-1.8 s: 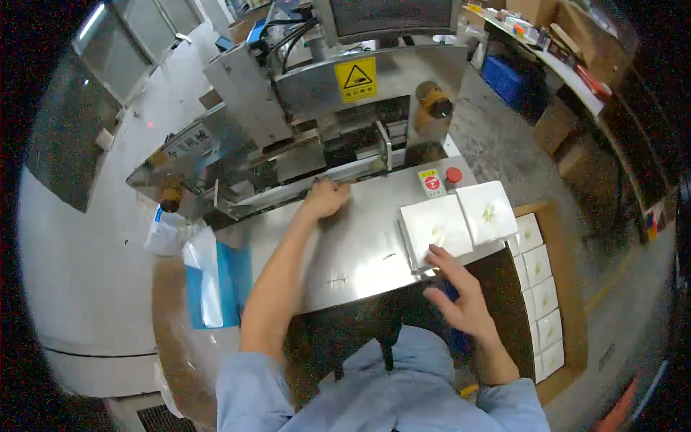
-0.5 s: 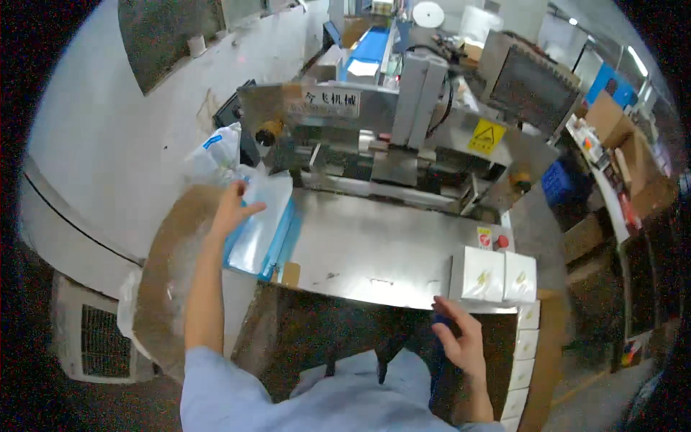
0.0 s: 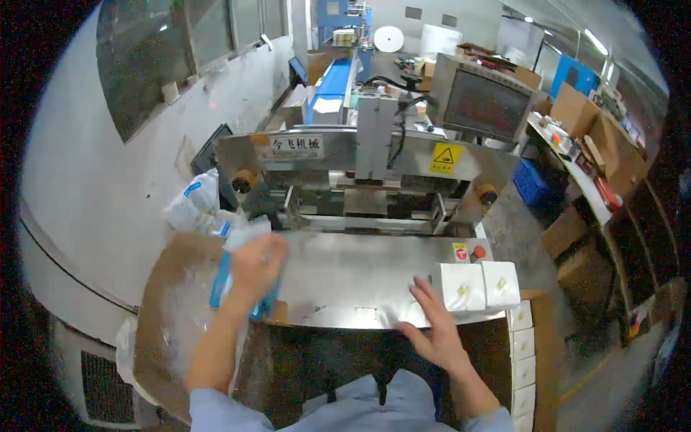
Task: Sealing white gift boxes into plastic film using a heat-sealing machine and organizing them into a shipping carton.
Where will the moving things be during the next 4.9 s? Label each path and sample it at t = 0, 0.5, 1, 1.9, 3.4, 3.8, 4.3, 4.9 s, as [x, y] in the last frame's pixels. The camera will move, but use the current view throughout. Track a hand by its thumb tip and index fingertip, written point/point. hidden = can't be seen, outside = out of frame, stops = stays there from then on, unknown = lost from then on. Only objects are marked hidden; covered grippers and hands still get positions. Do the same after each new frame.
clear plastic bag: [250, 238] [356, 336] [371, 322] [353, 286] [363, 248] [364, 245] hidden hidden
left hand: [284, 251]/[282, 247] [355, 339]/[354, 335] [364, 341]/[370, 324] [341, 256]/[337, 256] [379, 307]/[366, 287] [367, 298]/[344, 274] [362, 296]/[337, 274] [347, 234]/[344, 238]
right hand: [402, 328]/[415, 291] [394, 333]/[396, 323] [388, 347]/[391, 341] [390, 259]/[390, 259] [377, 216]/[381, 210] [374, 210]/[382, 212] [386, 232]/[391, 217] [376, 236]/[383, 232]

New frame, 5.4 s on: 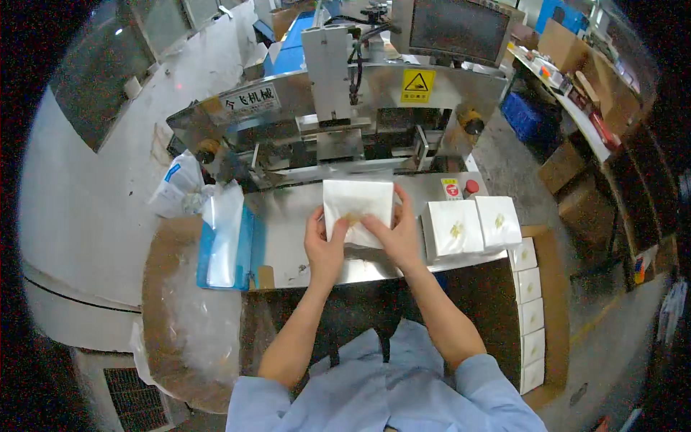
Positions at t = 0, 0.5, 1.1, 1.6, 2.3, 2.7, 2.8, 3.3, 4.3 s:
white box with gold emblem: [357, 213] [427, 206] [497, 203] [506, 202] stops
clear plastic bag: hidden hidden hidden hidden hidden hidden [230, 235] [236, 224] [362, 284]
left hand: [346, 218]/[332, 207] [415, 224]/[411, 201] [476, 244]/[478, 213] [214, 223]/[205, 209] [331, 173]/[331, 174] [153, 284]/[146, 281] [171, 276]/[164, 273] [211, 211]/[208, 209] [354, 295]/[357, 274]
right hand: [367, 219]/[397, 187] [459, 205]/[459, 190] [521, 194]/[516, 197] [516, 278]/[510, 266] [378, 263]/[379, 255] [373, 266]/[374, 259] [380, 265]/[381, 259] [384, 265]/[383, 259] [372, 296]/[373, 285]

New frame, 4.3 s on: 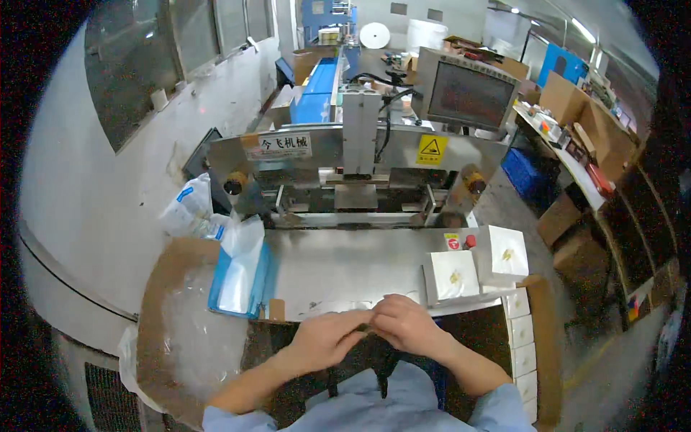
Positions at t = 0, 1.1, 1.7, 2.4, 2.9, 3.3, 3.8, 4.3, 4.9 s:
white box with gold emblem: hidden hidden hidden hidden hidden [353, 236] [355, 236] [352, 245] [377, 279]
clear plastic bag: [366, 323] [356, 253] [350, 246] [358, 240] [358, 243] hidden hidden hidden hidden
left hand: [364, 329]/[367, 311] [343, 211]/[336, 215] [348, 210]/[338, 201] [377, 293]/[358, 268] [364, 287]/[337, 263] [357, 285]/[326, 264] [348, 279]/[323, 259] [333, 246]/[332, 244] [385, 232]/[376, 238]
right hand: [379, 331]/[380, 321] [384, 219]/[385, 218] [365, 224]/[366, 213] [368, 222]/[368, 204] [367, 211]/[372, 206] [363, 221]/[366, 208] [384, 275]/[396, 256] [368, 253]/[376, 241] [401, 329]/[418, 298]

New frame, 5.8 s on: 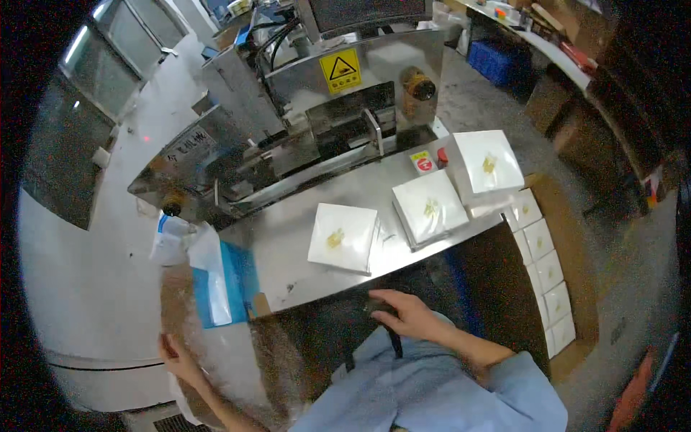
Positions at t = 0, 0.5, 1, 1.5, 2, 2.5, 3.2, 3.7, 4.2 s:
white box with gold emblem: [342, 238] [359, 209] [365, 211] [364, 206] [412, 186] [430, 180] stops
cardboard carton of white boxes: [534, 281] [534, 281] [534, 281] [534, 281] [534, 281] [534, 281] [534, 272] [535, 260] [515, 280]
left hand: [180, 338]/[167, 335] [366, 251]/[337, 228] [267, 240]/[252, 229] [358, 203]/[327, 204] [389, 180]/[377, 180] [370, 204]/[365, 193] [338, 265]/[320, 244] [336, 275]/[319, 251] [423, 353]/[403, 344]
right hand: [379, 317]/[377, 293] [414, 338]/[415, 316] [417, 313]/[419, 294] [382, 243]/[392, 203] [533, 161]/[512, 156] [529, 172]/[512, 167] [524, 314]/[527, 315] [523, 324]/[522, 322] [495, 376]/[493, 372]

